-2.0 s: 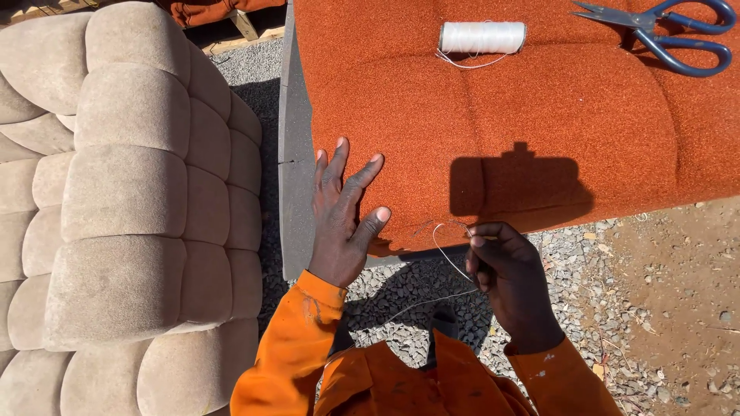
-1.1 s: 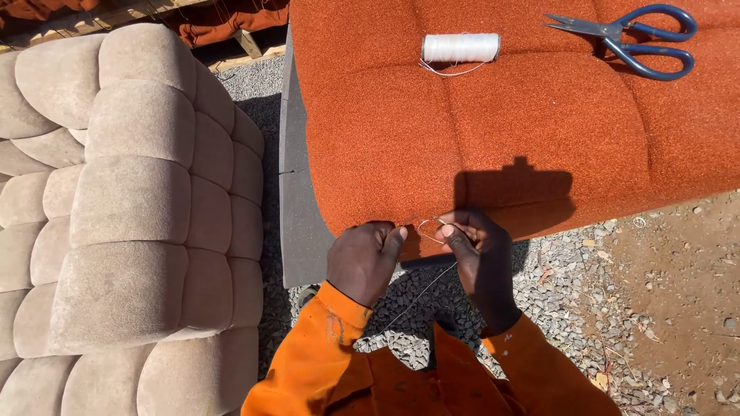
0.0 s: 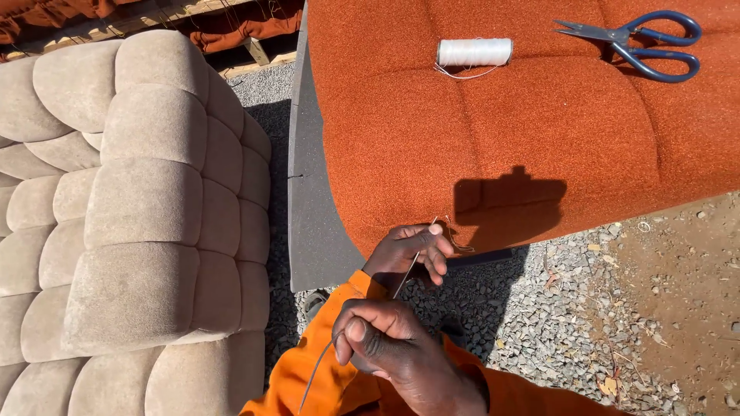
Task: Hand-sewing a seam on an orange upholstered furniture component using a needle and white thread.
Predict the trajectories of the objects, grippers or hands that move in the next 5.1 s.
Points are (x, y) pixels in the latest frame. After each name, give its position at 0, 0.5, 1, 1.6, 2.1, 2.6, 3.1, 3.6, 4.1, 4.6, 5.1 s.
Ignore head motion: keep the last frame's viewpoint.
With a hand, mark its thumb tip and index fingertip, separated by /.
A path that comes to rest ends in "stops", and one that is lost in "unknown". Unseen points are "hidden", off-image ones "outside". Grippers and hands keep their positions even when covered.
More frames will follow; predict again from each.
curved sewing needle: (339, 333) (356, 308) (339, 293) (400, 322) (455, 299) (457, 255) (485, 310) (482, 234) (479, 240) (475, 206) (470, 204)
white sewing thread: (413, 265) (396, 245) (420, 240) (432, 249) (409, 232) (436, 252) (458, 292) (433, 260) (455, 255) (449, 240) (450, 236)
left hand: (433, 225)/(449, 252) (341, 280)/(322, 302) (137, 324)/(145, 342) (451, 247)/(449, 230) (365, 265)/(370, 284) (319, 310)/(314, 312) (455, 223)/(464, 225) (413, 256)/(406, 213) (407, 240)/(416, 218) (425, 217)/(414, 178) (426, 205)/(419, 166)
right hand: (348, 320)/(344, 358) (374, 309)/(365, 343) (338, 299)/(335, 331) (410, 317)/(405, 340) (460, 305)/(447, 325) (462, 277)/(454, 280) (501, 318)/(491, 319) (502, 245)/(490, 253) (499, 257)/(488, 260) (492, 221)/(475, 209) (493, 224)/(478, 212)

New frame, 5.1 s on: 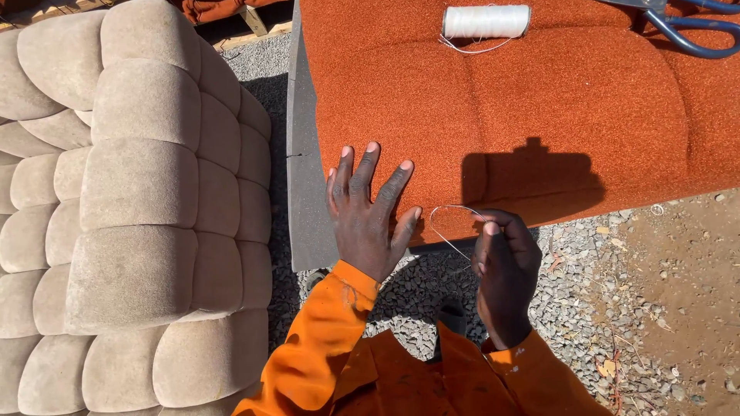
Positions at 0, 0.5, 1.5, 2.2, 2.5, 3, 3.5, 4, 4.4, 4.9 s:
curved sewing needle: (465, 209) (461, 208) (454, 208) (451, 207) (413, 213) (426, 215) (389, 298) (381, 284) (490, 263) (438, 263)
white sewing thread: (444, 238) (434, 239) (432, 244) (434, 240) (452, 227) (441, 215) (426, 225) (409, 248) (409, 242) (343, 264)
left hand: (418, 205)/(410, 164) (416, 205)/(409, 165) (406, 200)/(408, 166) (401, 198)/(406, 169) (400, 205)/(406, 180) (410, 219)/(395, 232) (379, 314)/(357, 335) (377, 236)/(394, 267) (401, 251)/(386, 281) (261, 315)/(267, 318)
right hand: (491, 227)/(475, 213) (479, 225)/(464, 218) (460, 219)/(440, 214) (459, 218)/(440, 219) (478, 221)/(476, 213) (455, 210)/(442, 218) (415, 281)/(393, 253) (364, 320)/(327, 329) (470, 282)/(443, 281) (419, 288)/(385, 285)

